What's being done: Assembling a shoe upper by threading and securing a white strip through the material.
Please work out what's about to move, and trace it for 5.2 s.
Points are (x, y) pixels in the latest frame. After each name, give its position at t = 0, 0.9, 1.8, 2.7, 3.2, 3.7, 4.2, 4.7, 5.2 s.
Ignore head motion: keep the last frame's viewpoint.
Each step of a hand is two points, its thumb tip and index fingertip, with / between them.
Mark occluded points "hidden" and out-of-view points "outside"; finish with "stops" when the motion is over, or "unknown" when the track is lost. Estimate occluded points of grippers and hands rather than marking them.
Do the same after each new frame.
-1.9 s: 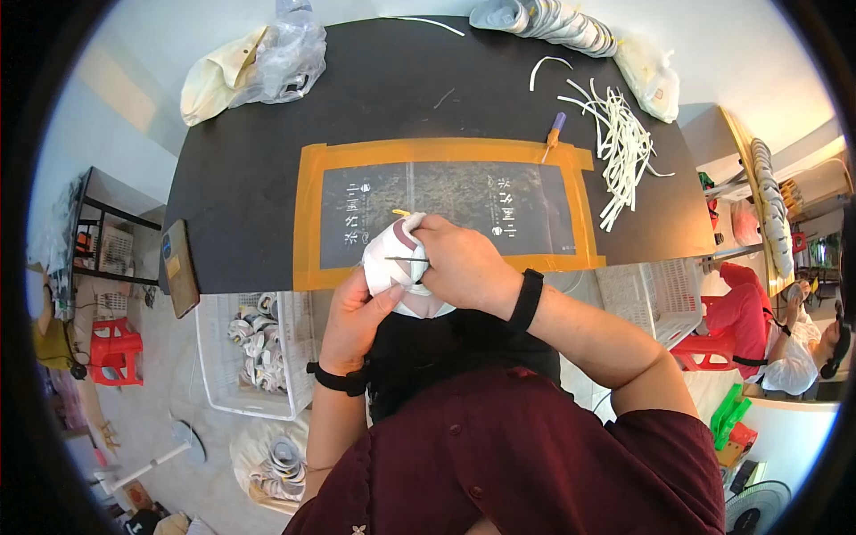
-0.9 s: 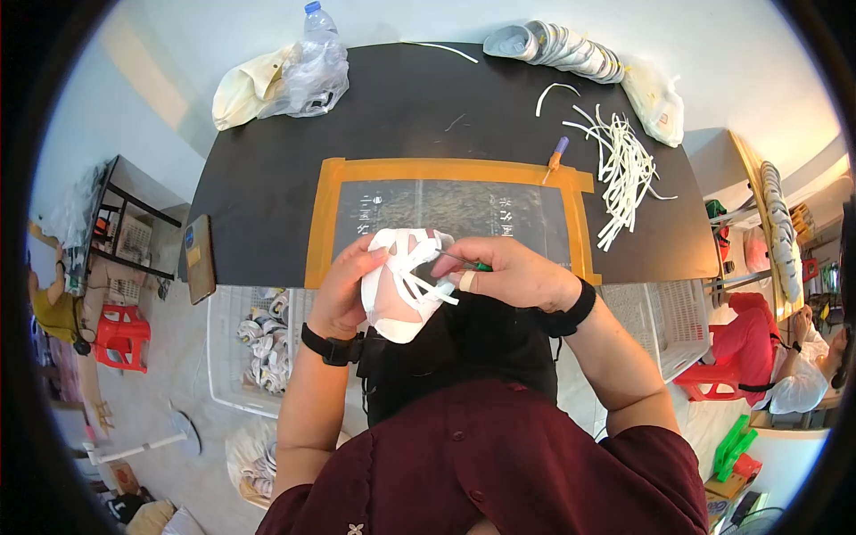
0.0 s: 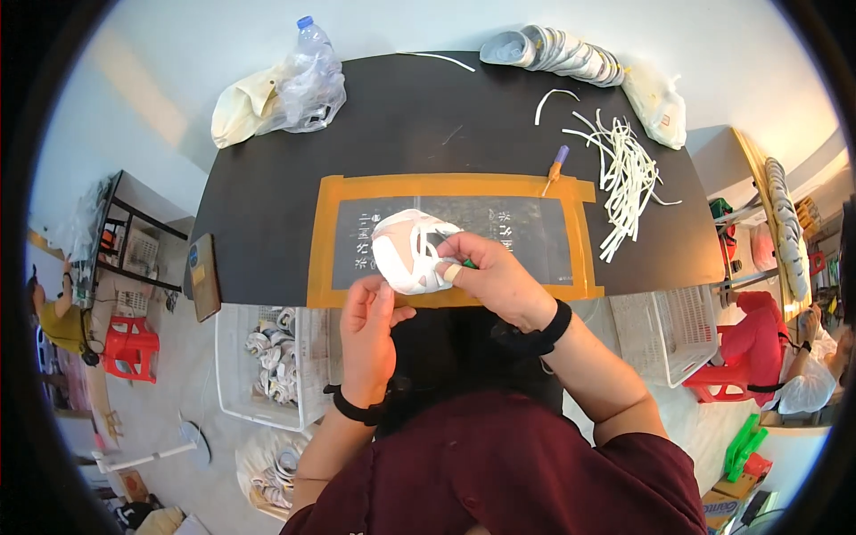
white and pink shoe upper: (411, 251) (409, 250) (410, 254) (414, 255) (421, 256) (428, 256) stops
white lace strip: (427, 255) (431, 271) (430, 264) (434, 262) (437, 262) (444, 266) (445, 268) (440, 260) (441, 260)
left hand: (382, 289)/(389, 282) (410, 292)/(410, 275) (433, 289)/(426, 268) (434, 287)/(425, 263) (433, 284)/(425, 261) (439, 285)/(433, 265) (440, 286)/(435, 267) (435, 279)/(430, 264) (434, 277)/(429, 257)
right hand: (437, 274)/(434, 268) (433, 289)/(427, 269) (438, 266)/(438, 265) (443, 270)/(448, 269) (480, 269)/(477, 268) (472, 299)/(463, 284) (476, 300)/(461, 284) (473, 289)/(458, 277) (471, 293)/(453, 277)

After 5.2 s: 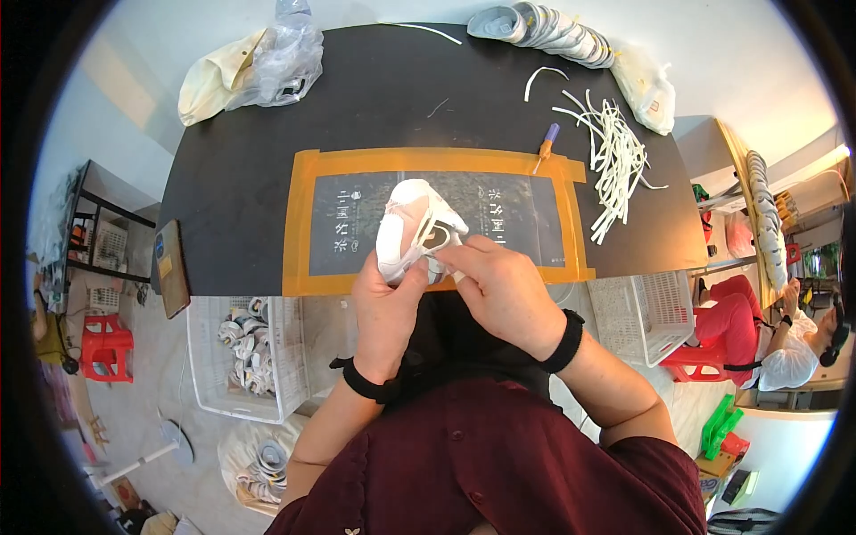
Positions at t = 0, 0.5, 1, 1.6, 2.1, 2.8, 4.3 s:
white and pink shoe upper: (416, 229) (417, 226) (415, 228) (407, 228) (404, 220) (432, 240) (454, 282)
green-handled lacing hook: hidden hidden hidden hidden hidden (555, 230) (463, 273)
left hand: (422, 260)/(415, 237) (417, 268)/(417, 258) (415, 266)/(415, 255) (406, 266)/(401, 259) (397, 262)/(394, 262) (409, 286)/(415, 264) (436, 325)/(451, 311)
right hand: (462, 276)/(444, 259) (443, 275)/(437, 267) (443, 276)/(436, 262) (430, 262)/(426, 260) (412, 261)/(407, 251) (486, 252)/(489, 234) (463, 277)/(457, 266)

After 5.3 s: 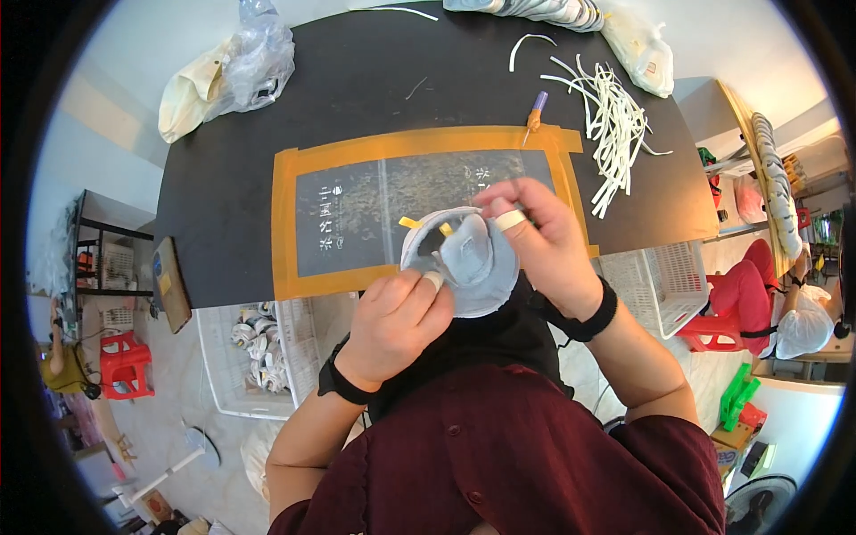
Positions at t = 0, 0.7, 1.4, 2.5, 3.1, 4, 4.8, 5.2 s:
white and pink shoe upper: (461, 261) (437, 280) (397, 249) (362, 252) (379, 259) (382, 278) (379, 288) (382, 247)
green-handled lacing hook: hidden hidden hidden (400, 230) (414, 248) (431, 267) (457, 250) (469, 242)
white lace strip: hidden (436, 273) (392, 221) (384, 237) (396, 253) (412, 273) (391, 288) (389, 256)
left hand: (433, 309)/(445, 295) (390, 280)/(402, 247) (445, 306)/(374, 239) (356, 311)/(337, 233) (382, 314)/(364, 246) (370, 330)/(359, 271) (302, 322)/(336, 254) (356, 287)/(373, 231)
right hand: (492, 213)/(481, 207) (483, 247)/(466, 248) (449, 236)/(436, 234) (445, 268)/(435, 250) (449, 270)/(441, 255) (444, 275)/(431, 260) (446, 251)/(445, 255) (449, 230)/(447, 230)

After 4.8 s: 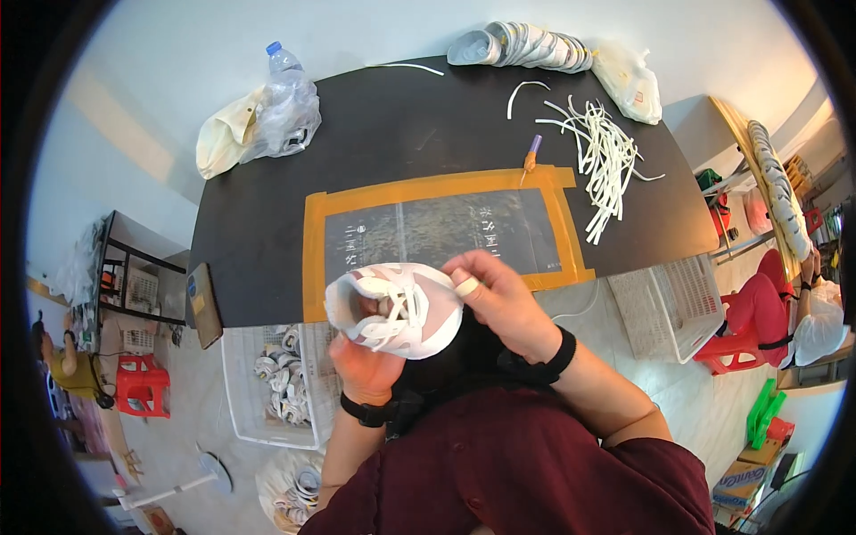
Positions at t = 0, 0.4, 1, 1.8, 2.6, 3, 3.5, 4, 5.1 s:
white and pink shoe upper: (395, 309) (398, 276) (396, 270) (404, 282) (401, 289) (393, 285) (390, 284) (381, 277) (385, 268)
green-handled lacing hook: (462, 277) (473, 270) (463, 278) (450, 289) (452, 289) (449, 290) (445, 292) (440, 272) (425, 281)
white lace strip: (405, 309) (404, 284) hidden hidden (419, 300) (417, 300) (415, 299) (415, 283) (419, 271)
left hand: (327, 335)/(359, 280) (374, 307)/(391, 263) (393, 290)/(393, 263) (407, 294)/(402, 269) (404, 301)/(396, 272) (405, 304)/(394, 275) (408, 303)/(395, 275) (400, 294)/(385, 264) (402, 281)/(396, 264)
right hand: (451, 277)/(451, 281) (455, 261)/(454, 261) (420, 295)/(411, 282) (424, 298)/(429, 283) (431, 295)/(430, 288) (429, 300)/(427, 292) (424, 297)/(425, 291) (444, 284)/(446, 270) (436, 288)/(425, 281)

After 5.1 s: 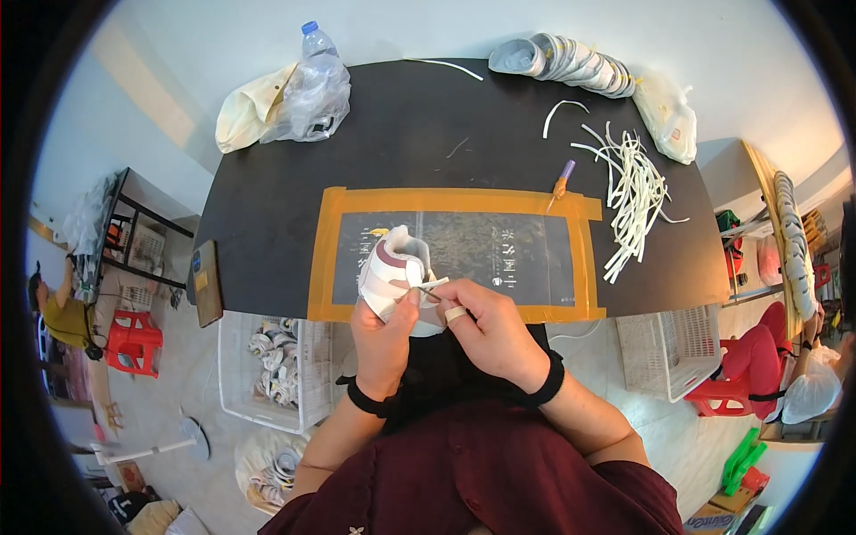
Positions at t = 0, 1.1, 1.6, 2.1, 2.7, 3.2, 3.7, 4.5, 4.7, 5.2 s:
white and pink shoe upper: (397, 277) (423, 261) (418, 265) (407, 280) (396, 309) (395, 306) (400, 312) (369, 328) (375, 260) (438, 255)
green-handled lacing hook: (436, 297) hidden hidden (452, 234) (433, 291) (435, 277) (437, 264) (489, 337) (501, 302) hidden
white lace strip: (432, 285) hidden hidden (423, 300) (411, 321) (411, 314) (414, 318) (369, 343) hidden hidden
left hand: (412, 293)/(409, 274) (433, 280)/(431, 259) (432, 284)/(430, 260) (401, 289)/(405, 257) (391, 306)/(391, 274) (389, 305)/(389, 274) (389, 311)/(388, 274) (320, 334)/(350, 289) (387, 308)/(381, 265) (429, 319)/(439, 293)
right hand: (446, 305)/(436, 296) (446, 275)/(447, 276) (439, 279)/(445, 265) (451, 246)/(457, 249) (416, 311)/(405, 301) (418, 295)/(416, 286) (419, 279)/(425, 273) (460, 333)/(457, 313) (472, 297)/(467, 272) (474, 297)/(462, 279)

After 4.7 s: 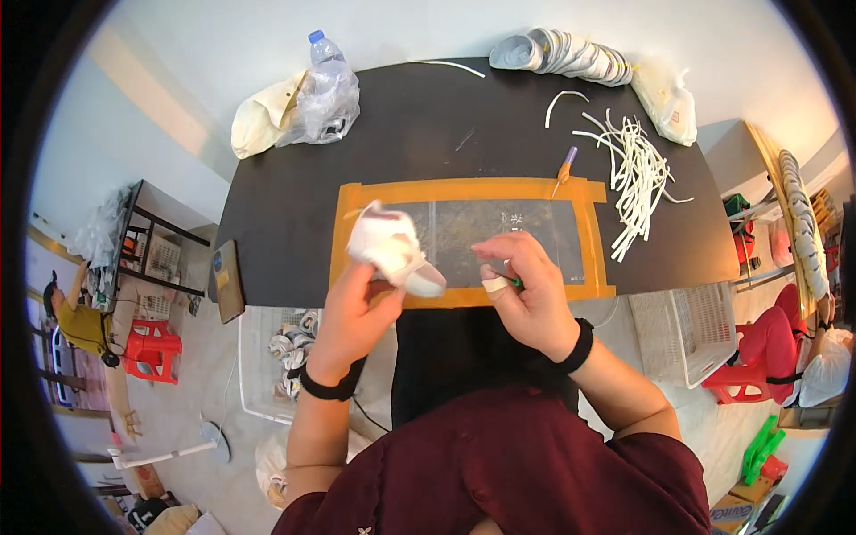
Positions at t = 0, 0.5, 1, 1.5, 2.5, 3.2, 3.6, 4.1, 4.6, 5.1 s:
white and pink shoe upper: (392, 247) (452, 242) (453, 256) (450, 264) (445, 264) (449, 262) (442, 261) stops
left hand: (405, 292)/(398, 252) (446, 304)/(455, 277) (424, 252)/(441, 240) (447, 250)/(447, 247) (446, 243)/(442, 240) (453, 247)/(451, 236) (440, 243)/(441, 234) (450, 246)/(457, 234) (446, 242)/(451, 232) (445, 239)/(447, 233)
right hand: (485, 278)/(479, 253) (489, 282)/(476, 265) (460, 296)/(460, 281) (462, 299)/(463, 287) (461, 302)/(459, 260) (456, 303)/(461, 261) (452, 298)/(457, 261) (454, 295)/(458, 271) (451, 292)/(457, 271) (450, 292)/(455, 262)

